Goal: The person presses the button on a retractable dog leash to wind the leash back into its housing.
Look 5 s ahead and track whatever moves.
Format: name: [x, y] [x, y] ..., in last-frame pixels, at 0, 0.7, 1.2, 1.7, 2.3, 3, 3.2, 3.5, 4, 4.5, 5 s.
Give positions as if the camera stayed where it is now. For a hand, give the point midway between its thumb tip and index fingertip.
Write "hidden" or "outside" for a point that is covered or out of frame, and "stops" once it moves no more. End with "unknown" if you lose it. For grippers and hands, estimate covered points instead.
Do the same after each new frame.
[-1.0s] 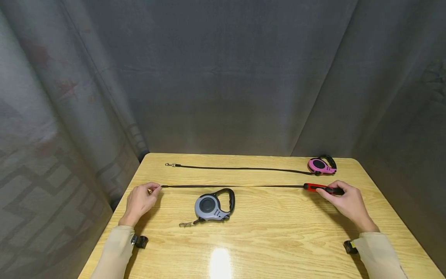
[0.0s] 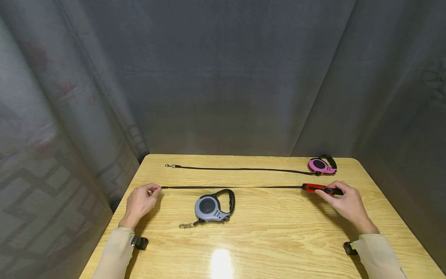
red retractable dog leash: [316, 188] [315, 188] [314, 188] [313, 187] [312, 188] [311, 188] [311, 188] [310, 189] stops
right hand: [327, 194] [325, 195] [325, 194] [323, 194] [323, 195] [321, 196] [321, 196] [321, 196] stops

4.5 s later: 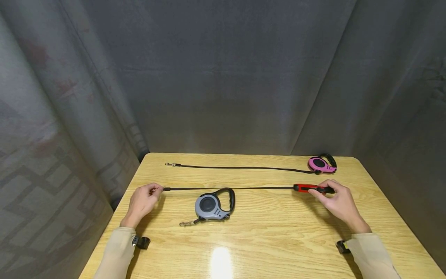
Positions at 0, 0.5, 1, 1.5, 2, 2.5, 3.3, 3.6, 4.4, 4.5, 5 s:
right hand: [319, 194] [317, 194] [317, 194] [315, 195] [314, 195] stops

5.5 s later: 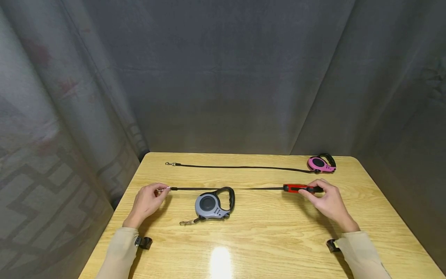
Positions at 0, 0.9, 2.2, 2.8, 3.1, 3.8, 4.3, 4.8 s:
red retractable dog leash: [298, 188] [294, 187] [290, 187] [285, 188] [284, 187] [282, 188] stops
right hand: [308, 194] [305, 193] [300, 193] [296, 193] [295, 193] [291, 193] stops

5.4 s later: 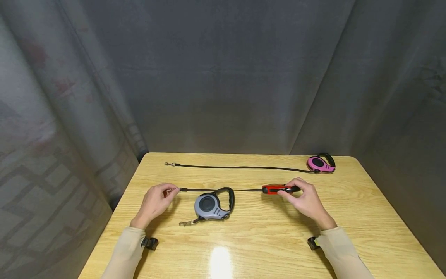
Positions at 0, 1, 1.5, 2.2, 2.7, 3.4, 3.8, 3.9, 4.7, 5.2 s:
red retractable dog leash: [277, 189] [273, 189] [273, 191] [270, 191] [267, 191] [264, 192] [261, 192] [261, 192] [256, 193] [252, 193]
left hand: [180, 192] [183, 193] [185, 194] [188, 196] [190, 196] [192, 197] [194, 197] [194, 197] [197, 198] [199, 198]
right hand: [286, 194] [283, 195] [282, 196] [278, 196] [275, 197] [272, 197] [270, 197] [269, 197] [264, 198] [261, 198]

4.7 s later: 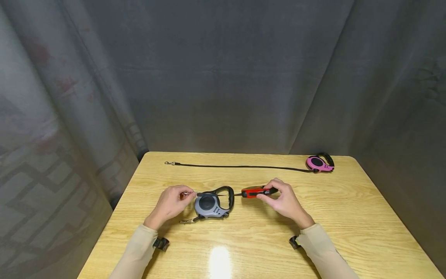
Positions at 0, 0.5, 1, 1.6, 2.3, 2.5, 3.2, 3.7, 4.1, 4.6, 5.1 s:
red retractable dog leash: [256, 192] [252, 192] [249, 192] [247, 192] [244, 194] [243, 194] [242, 196] [246, 196] [250, 197] [251, 197] [257, 209]
left hand: [197, 197] [199, 196] [204, 197] [207, 198] [213, 199] [215, 201] [217, 203] [220, 205] [232, 202] [245, 198] [254, 213]
right hand: [263, 197] [261, 197] [256, 197] [254, 198] [251, 199] [250, 199] [248, 200] [254, 199] [259, 203] [261, 203] [263, 207]

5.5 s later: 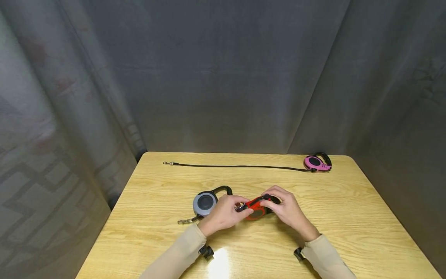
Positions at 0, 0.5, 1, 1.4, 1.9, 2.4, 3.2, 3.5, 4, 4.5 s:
left hand: [256, 208] [255, 203] [257, 204] [257, 206] [256, 208] [250, 203] [218, 188] [208, 185] [195, 183] [186, 181]
right hand: [264, 202] [274, 197] [277, 199] [276, 203] [276, 203] [281, 197] [298, 188] [305, 185] [313, 182] [321, 178]

